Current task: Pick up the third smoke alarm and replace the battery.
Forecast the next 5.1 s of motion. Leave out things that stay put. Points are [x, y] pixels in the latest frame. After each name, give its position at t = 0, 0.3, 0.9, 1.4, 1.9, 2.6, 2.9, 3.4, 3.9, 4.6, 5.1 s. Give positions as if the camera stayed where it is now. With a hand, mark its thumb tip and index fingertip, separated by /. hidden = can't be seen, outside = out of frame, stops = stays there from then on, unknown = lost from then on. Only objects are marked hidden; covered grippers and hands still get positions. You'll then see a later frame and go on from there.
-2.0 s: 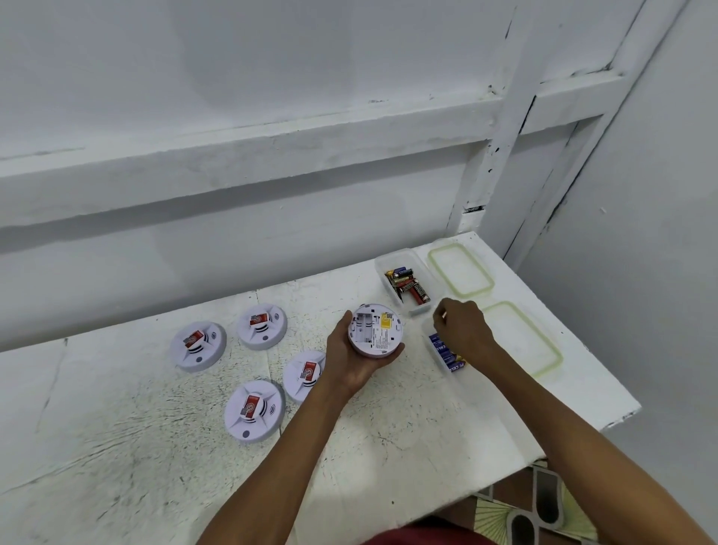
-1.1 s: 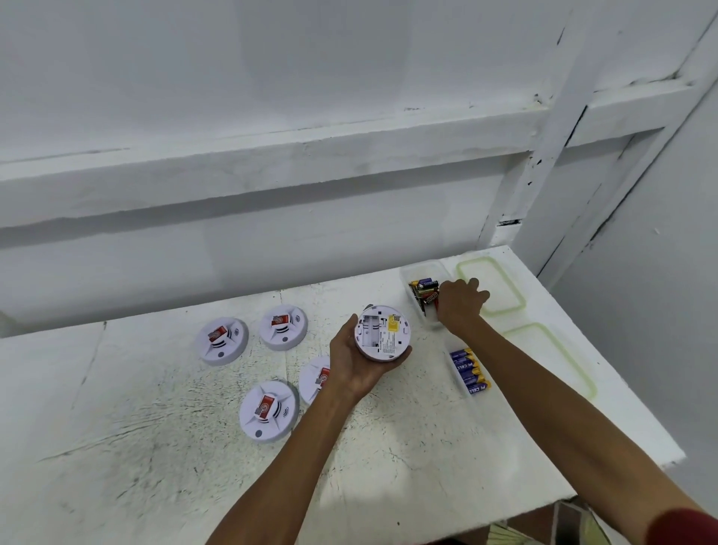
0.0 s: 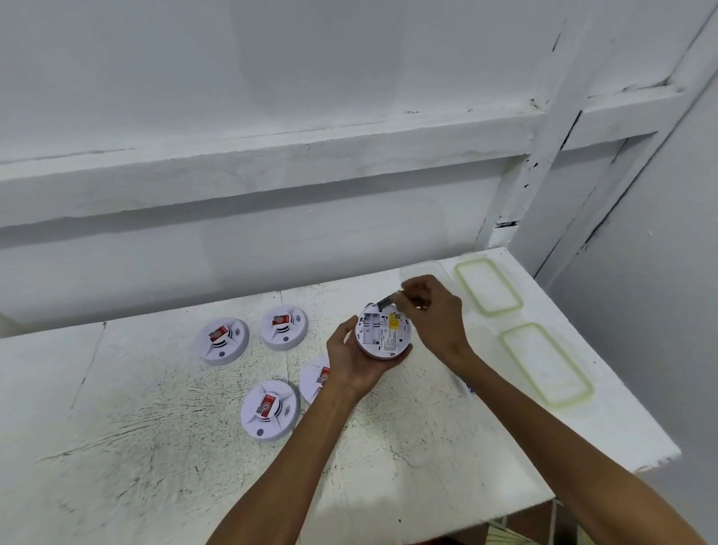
white round smoke alarm: [383, 330] [380, 332] [382, 333] [374, 303] [364, 312] [366, 320] [364, 320] [368, 321] [368, 321] [350, 323] [341, 319]
white plastic mounting plate: hidden hidden hidden [387, 354] [387, 354] [387, 354] [387, 354] [387, 354] [387, 354] [387, 354] [378, 337]
black AA battery: [387, 301] [379, 330] [371, 314] [366, 302] [357, 310] [360, 318] [361, 322] [365, 320] [362, 313] [341, 317] [331, 319]
black AA battery: hidden hidden hidden hidden hidden [416, 279] [362, 308] [357, 319] [354, 315] [334, 317] [325, 319]
left hand: [365, 318]/[384, 312] [366, 316]/[385, 308] [371, 325]/[391, 320] [357, 292]/[377, 288] [348, 300]/[369, 296] [350, 308]/[368, 303] [350, 309]/[370, 302] [352, 309]/[373, 305] [352, 313]/[372, 306] [348, 316]/[349, 309] [327, 314]/[343, 311]
right hand: [397, 298]/[402, 291] [380, 314]/[380, 307] [379, 336]/[382, 324] [424, 291]/[418, 284] [432, 313]/[429, 310] [411, 279]/[410, 279] [367, 308]/[359, 299] [354, 331]/[353, 314] [348, 329]/[361, 299] [381, 334]/[381, 323] [384, 350]/[394, 332]

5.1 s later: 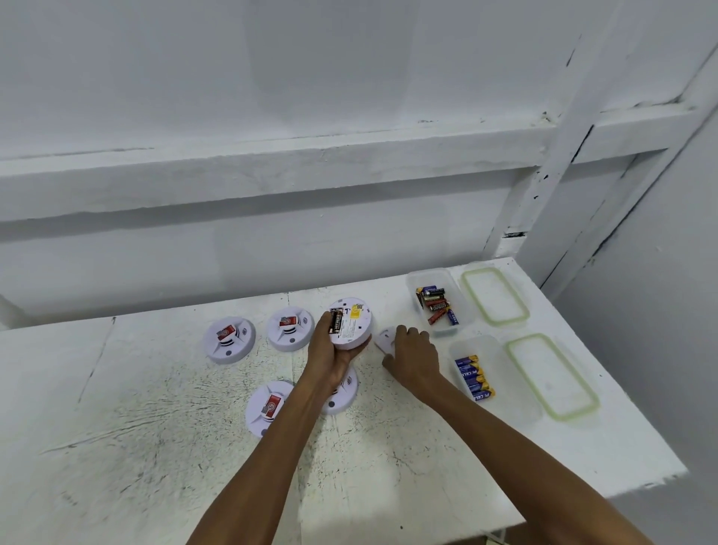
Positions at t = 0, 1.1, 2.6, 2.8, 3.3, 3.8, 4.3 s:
white plastic mounting plate: [388, 340] [366, 300] [354, 328] [356, 328] [356, 329] [356, 328] [357, 323]
left hand: [335, 316]/[351, 314] [327, 317]/[352, 313] [361, 332]/[354, 311] [365, 331]/[356, 311] [365, 337]/[358, 307] [359, 326]/[353, 305] [359, 318]/[356, 299]
right hand: [389, 355]/[400, 337] [385, 305]/[380, 304] [357, 341]/[364, 306] [360, 344]/[371, 308] [366, 342]/[368, 309] [366, 339]/[366, 306] [370, 335]/[370, 304]

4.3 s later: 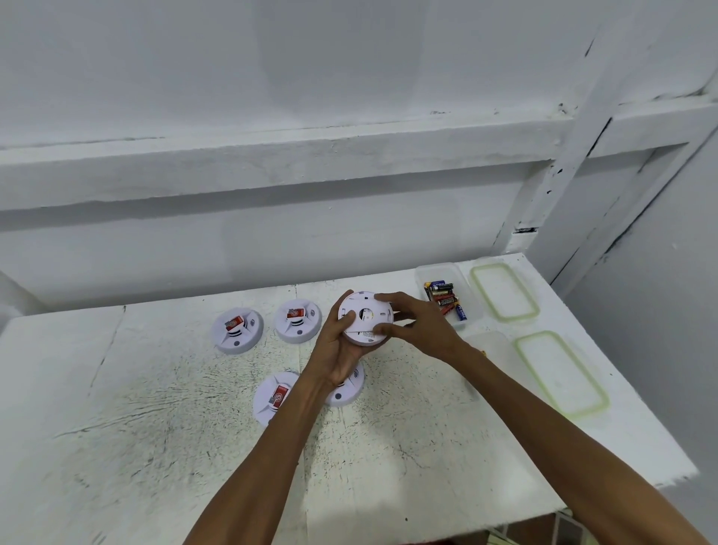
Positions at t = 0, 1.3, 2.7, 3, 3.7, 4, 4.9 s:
white round smoke alarm: [366, 319] [375, 317] [370, 315] [363, 326] [362, 331] [366, 334] [361, 316]
white plastic mounting plate: [367, 315] [375, 312] [370, 312] [363, 324] [362, 329] [365, 331] [358, 308]
left hand: [367, 311]/[363, 292] [358, 317]/[365, 308] [361, 313]/[364, 307] [336, 312]/[367, 310] [345, 313]/[363, 308] [348, 313]/[369, 309] [330, 300]/[367, 302]
right hand: [377, 329]/[378, 298] [387, 296]/[373, 306] [369, 320]/[376, 289] [360, 338]/[364, 303] [354, 340]/[371, 311] [354, 339]/[378, 314] [354, 340]/[359, 304]

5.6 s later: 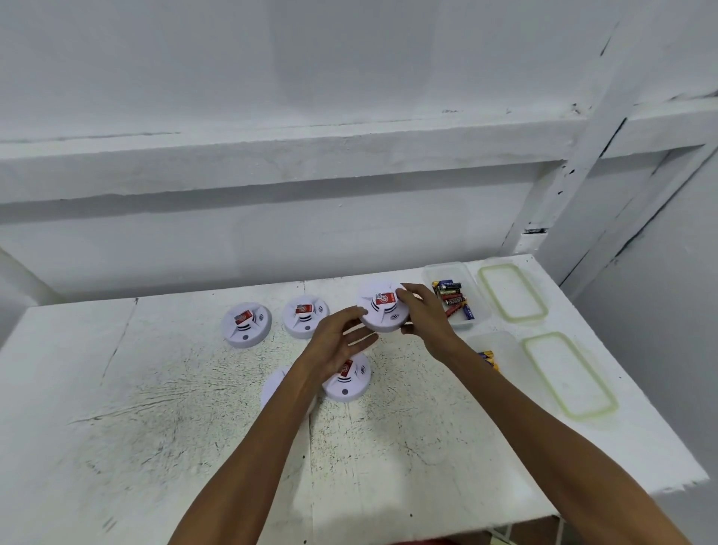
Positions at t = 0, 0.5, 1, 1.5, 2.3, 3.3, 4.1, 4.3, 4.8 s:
white round smoke alarm: [384, 306] [370, 296] [367, 285] stops
left hand: [364, 310]/[370, 313] [357, 295]/[365, 296] [353, 284]/[355, 279] [349, 285]/[352, 273] stops
right hand: [399, 290]/[397, 289] [376, 294]/[378, 282] [367, 306]/[372, 267] [362, 305]/[374, 271] [367, 298]/[379, 265] [375, 277]/[376, 262] stops

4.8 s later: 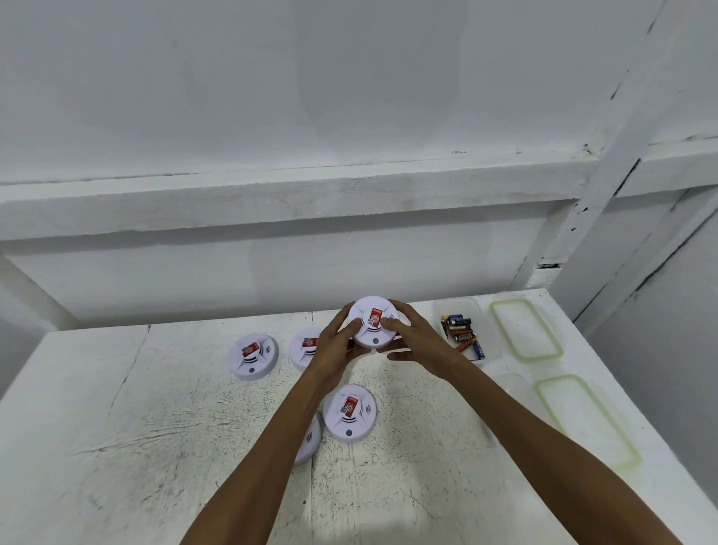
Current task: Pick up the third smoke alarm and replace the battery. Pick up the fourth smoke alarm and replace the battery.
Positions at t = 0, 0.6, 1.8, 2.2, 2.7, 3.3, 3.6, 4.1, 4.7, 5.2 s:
white round smoke alarm: [374, 320] [375, 323] [380, 344] stops
white round smoke alarm: [303, 438] [303, 438] [303, 438] [303, 438] [303, 438] [285, 442] [290, 409] [357, 380] [388, 361] [377, 365]
white plastic mounting plate: hidden hidden hidden hidden hidden hidden hidden [358, 373] [388, 358] [376, 363]
left hand: [361, 321]/[361, 306] [361, 323]/[361, 308] [364, 344]/[365, 356] [349, 351]/[349, 340] [293, 387]/[303, 376] [296, 471]/[281, 410] [297, 420]/[286, 384] [333, 358]/[349, 363] [358, 338]/[377, 330] [357, 341]/[380, 336]
right hand: [381, 318]/[383, 304] [392, 319]/[386, 307] [394, 340]/[396, 338] [406, 343]/[403, 334] [315, 404]/[318, 381] [301, 466]/[312, 412] [308, 422]/[313, 381] [378, 355]/[381, 386] [408, 354]/[404, 361] [373, 381]/[381, 340]

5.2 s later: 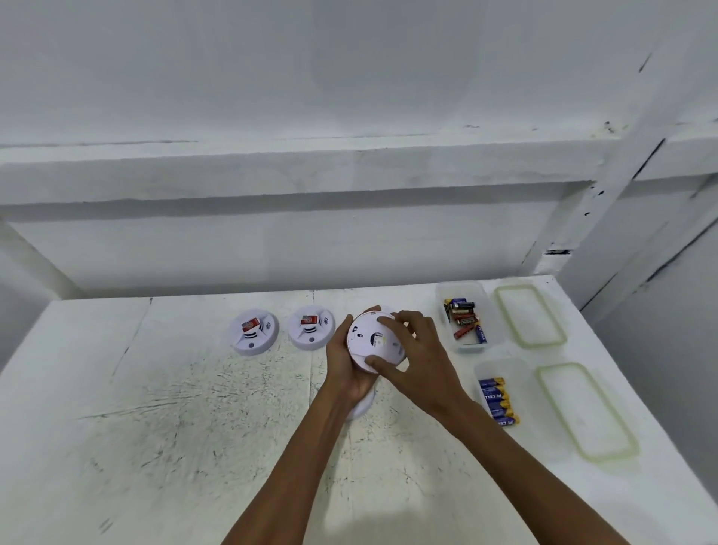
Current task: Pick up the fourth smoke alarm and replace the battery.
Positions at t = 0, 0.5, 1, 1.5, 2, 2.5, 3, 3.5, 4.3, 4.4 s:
white round smoke alarm: [376, 342] [381, 345] [387, 347] [387, 350] [385, 351] [384, 358] [363, 355] [378, 356] [418, 363] [420, 362]
white plastic mounting plate: [376, 339] [384, 338] [393, 339] [395, 341] [394, 343] [398, 352] [421, 367] [441, 394] stops
left hand: [357, 318]/[381, 313] [367, 325]/[387, 320] [371, 327]/[388, 324] [376, 328]/[396, 325] [376, 328]/[397, 327] [376, 336]/[401, 334] [345, 334]/[370, 328] [366, 335]/[388, 327] [410, 339]/[428, 339] [413, 338]/[431, 339]
right hand: [371, 358]/[381, 317] [377, 357]/[390, 326] [382, 358]/[392, 327] [384, 361]/[392, 331] [384, 362]/[391, 326] [382, 369]/[398, 338] [408, 374]/[437, 364] [424, 342]/[426, 336] [429, 350]/[419, 340] [431, 353]/[420, 342]

